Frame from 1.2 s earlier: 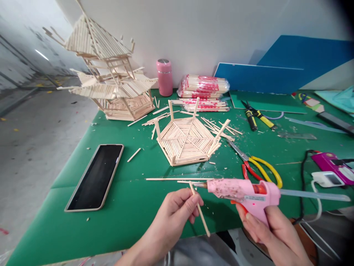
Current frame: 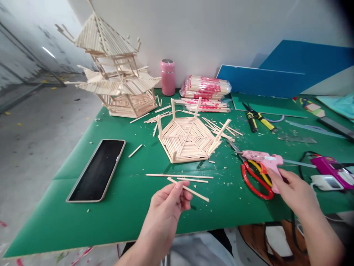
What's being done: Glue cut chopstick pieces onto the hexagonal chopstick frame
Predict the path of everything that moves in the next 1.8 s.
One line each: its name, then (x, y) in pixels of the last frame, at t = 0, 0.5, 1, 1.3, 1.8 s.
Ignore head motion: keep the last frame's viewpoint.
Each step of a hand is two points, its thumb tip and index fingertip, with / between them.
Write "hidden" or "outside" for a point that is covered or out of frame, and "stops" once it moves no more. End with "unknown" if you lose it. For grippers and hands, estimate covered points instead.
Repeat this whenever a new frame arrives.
cut wooden chopstick piece: (188, 189) (197, 175) (195, 172) (200, 168) (196, 162)
left hand: (185, 182)/(190, 184) (192, 171)/(197, 169) (191, 172)/(195, 167) (194, 187)/(195, 178) unknown
right hand: (269, 172)/(270, 174) (205, 194)/(203, 188) (195, 174)/(193, 178) (198, 167)/(200, 177) (195, 160)/(200, 171)

